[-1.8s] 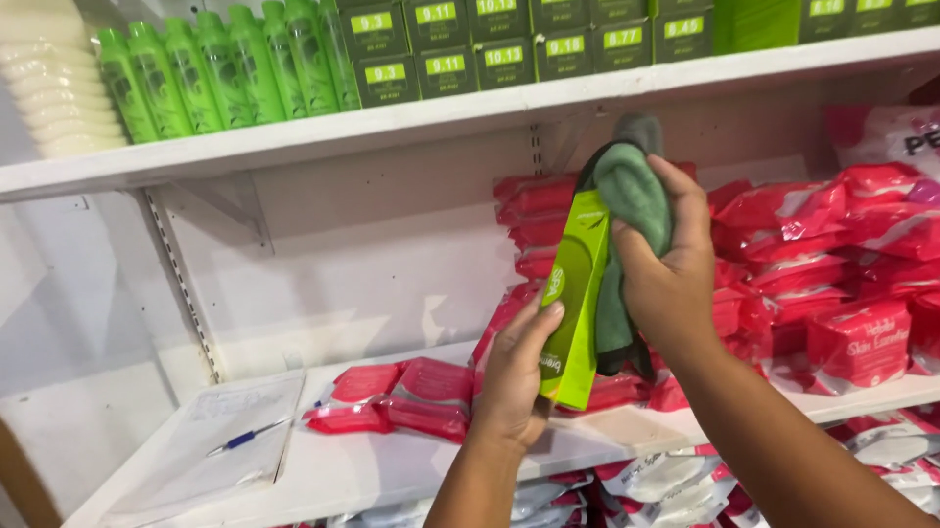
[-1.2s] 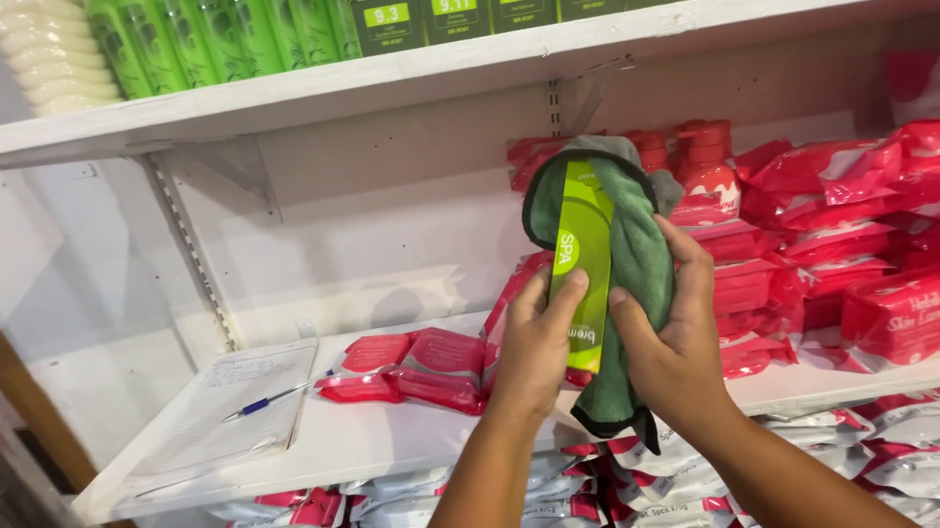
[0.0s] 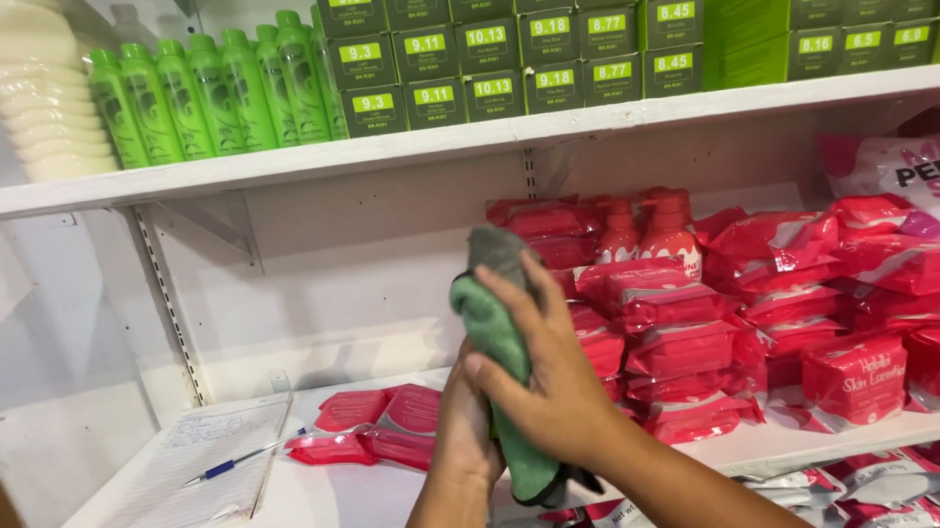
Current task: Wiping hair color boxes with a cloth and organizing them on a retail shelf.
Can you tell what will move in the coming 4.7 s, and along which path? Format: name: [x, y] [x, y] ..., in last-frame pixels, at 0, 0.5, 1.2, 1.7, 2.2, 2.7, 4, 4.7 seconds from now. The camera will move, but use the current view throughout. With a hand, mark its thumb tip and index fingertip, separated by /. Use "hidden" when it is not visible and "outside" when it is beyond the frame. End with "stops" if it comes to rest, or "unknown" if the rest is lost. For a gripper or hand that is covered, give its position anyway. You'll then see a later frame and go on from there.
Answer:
green hair color box labeled 8.16: [495, 396] [459, 324] [475, 325] [485, 285] [573, 246] [728, 183] outside outside
green and gray cleaning cloth: [502, 345] [528, 308] [530, 308] [552, 298] [520, 278] stops
left hand: [478, 328]/[506, 308] [425, 312]/[457, 299] [455, 320]/[474, 310] [492, 295]/[501, 282] [522, 269]/[483, 242] [654, 223]/[604, 171] outside outside
right hand: [484, 356]/[495, 265] [521, 367]/[521, 314] [530, 340]/[521, 292] [537, 353]/[533, 272] [635, 305]/[664, 247] [745, 255]/[822, 203] outside outside

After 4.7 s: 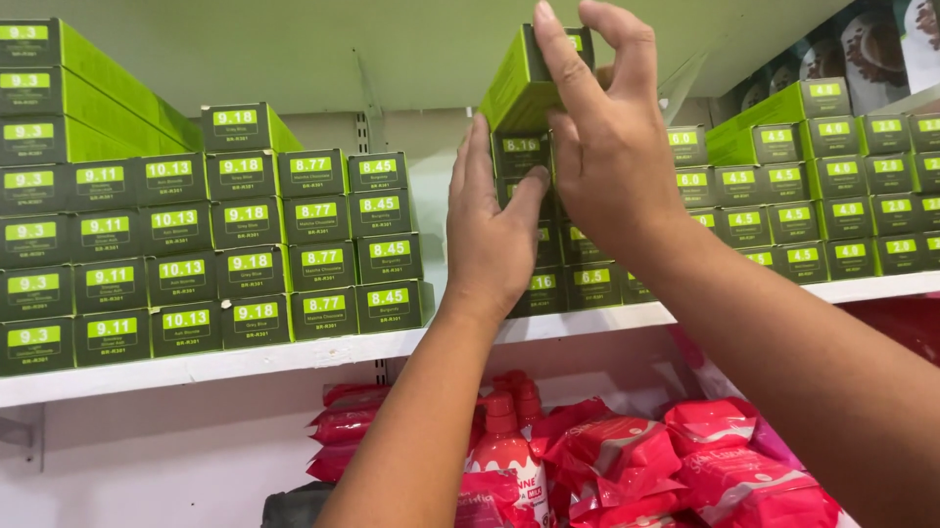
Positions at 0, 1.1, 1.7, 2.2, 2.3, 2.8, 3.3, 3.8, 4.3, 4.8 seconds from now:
green hair color box labeled 8.16: [529, 81] [508, 94] [504, 113] [509, 106] stops
left hand: [537, 173]/[476, 116] [507, 155]/[469, 113] [530, 177]/[468, 123] [531, 180]/[470, 125] [531, 181]/[471, 127] [536, 182]/[479, 133] [539, 174]/[491, 131] [459, 277]/[417, 184] [363, 255]/[289, 164] [377, 263]/[337, 171]
right hand: [565, 114]/[546, 25] [524, 195]/[534, 111] [526, 212]/[522, 141] [528, 218]/[522, 150] [530, 219]/[523, 151] [537, 213]/[530, 155] [550, 207]/[545, 143] [559, 238]/[554, 186] [474, 325]/[467, 271] [396, 202]/[424, 101]

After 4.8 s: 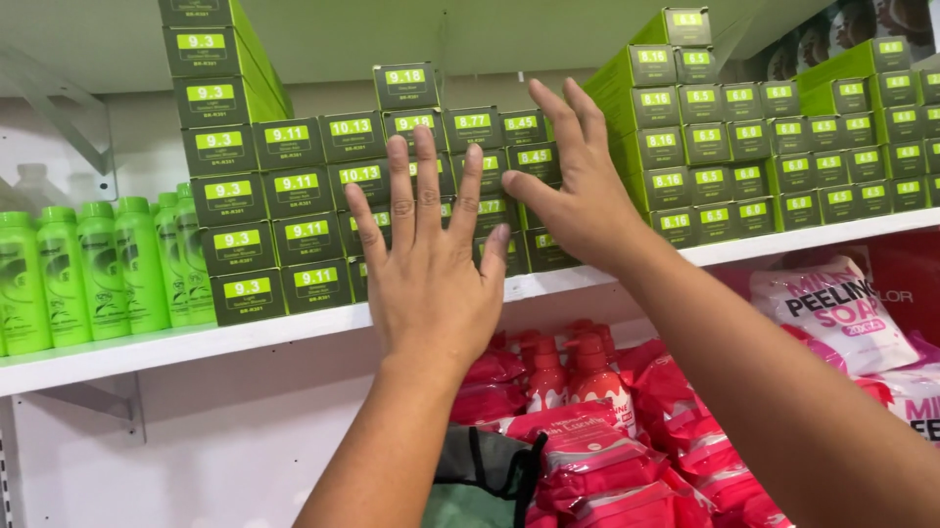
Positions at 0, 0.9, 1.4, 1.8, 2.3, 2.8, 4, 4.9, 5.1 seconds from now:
left hand: [508, 231]/[475, 146] [511, 238]/[478, 152] [512, 234]/[478, 155] [507, 230]/[468, 152] [504, 224]/[465, 147] [505, 223]/[466, 143] [513, 206]/[492, 127] [525, 204]/[496, 138] [526, 206]/[497, 136]
right hand: [511, 175]/[542, 80] [525, 167]/[569, 102] [529, 145]/[501, 164] [527, 145]/[499, 167] [524, 143]/[490, 166] [535, 149]/[535, 133] [505, 167]/[507, 103] [518, 136]/[485, 156] [519, 141]/[488, 159]

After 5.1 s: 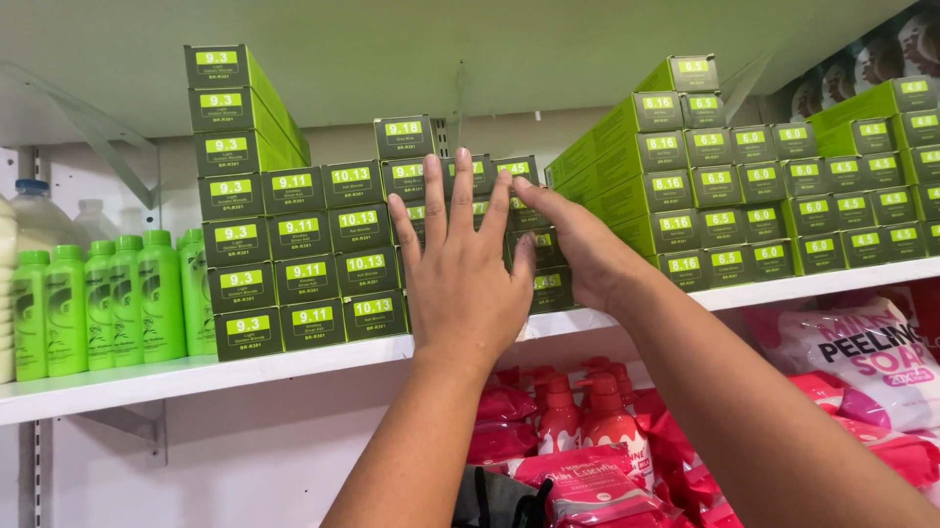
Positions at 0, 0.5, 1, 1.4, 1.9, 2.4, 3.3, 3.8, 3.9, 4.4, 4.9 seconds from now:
green hair color box labeled 8.45: [514, 173] [510, 175] [506, 170] [500, 165] [488, 165] [478, 168] [460, 167] [444, 171] [449, 185] stops
stack of green hair color boxes: [379, 232] [372, 233] [371, 228] [367, 224] [356, 224] [354, 227] [343, 225] [346, 225] [281, 230] stops
left hand: [529, 242]/[501, 176] [523, 242]/[494, 173] [519, 237]/[492, 170] [513, 234]/[489, 172] [504, 233]/[475, 173] [497, 236]/[470, 172] [483, 231]/[458, 174] [471, 236]/[442, 168] [466, 239]/[437, 171] [442, 373]/[424, 302] [463, 489]/[436, 423]
right hand: [522, 179]/[495, 195] [527, 183]/[497, 207] [531, 180]/[491, 200] [523, 177]/[483, 203] [511, 179]/[474, 204] [505, 177]/[467, 206] [496, 180]/[457, 207] [486, 184]/[451, 210] [495, 187]/[469, 211] [510, 404]/[523, 330] outside/[484, 456]

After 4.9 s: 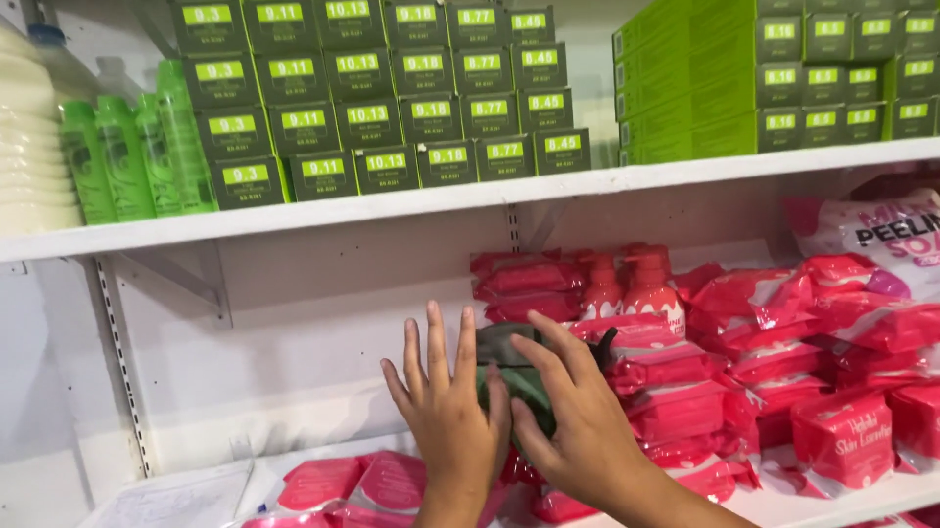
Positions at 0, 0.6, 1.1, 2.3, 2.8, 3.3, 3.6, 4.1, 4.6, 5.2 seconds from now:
green and gray cleaning cloth: [521, 384] [505, 374] [493, 363] [614, 195] [606, 190] [605, 195] [612, 198] [634, 220] [600, 193] [643, 213]
left hand: [490, 373]/[467, 314] [474, 382]/[446, 333] [462, 381]/[437, 336] [553, 128]/[546, 62] [561, 137]/[558, 73] [571, 152]/[555, 90] [584, 144]/[563, 63] [577, 131]/[554, 61] [566, 124]/[549, 58] [518, 78]/[494, 24]
right hand: [518, 408]/[518, 340] [496, 433]/[489, 340] [485, 411]/[470, 344] [595, 185]/[599, 107] [554, 166]/[551, 168] [559, 168]/[562, 166] [553, 190]/[548, 196] [582, 168]/[589, 175] [551, 178]/[549, 179] [570, 194]/[593, 183]

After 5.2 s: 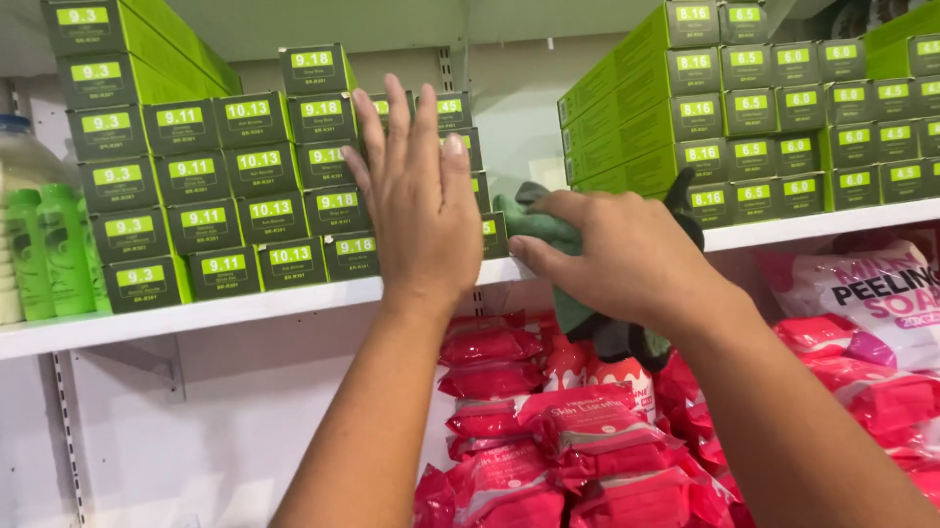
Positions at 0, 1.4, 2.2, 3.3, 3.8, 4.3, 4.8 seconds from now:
green and gray cleaning cloth: [595, 271] [408, 495] [510, 524] stops
green hair color box labeled 8.45: [445, 110] [445, 110] [445, 110] [445, 110] [445, 110] [485, 122] [536, 122]
left hand: [453, 141]/[429, 89] [393, 440]/[367, 392] [478, 486]/[446, 394] [508, 188]/[435, 95] [495, 184]/[444, 105] [520, 196]/[461, 117] [524, 204]/[465, 123]
right hand: [518, 253]/[548, 237] [473, 466]/[428, 409] [494, 508]/[483, 427] [545, 242]/[548, 165] [515, 144]/[497, 92] [495, 146]/[488, 81] [525, 149]/[549, 93]

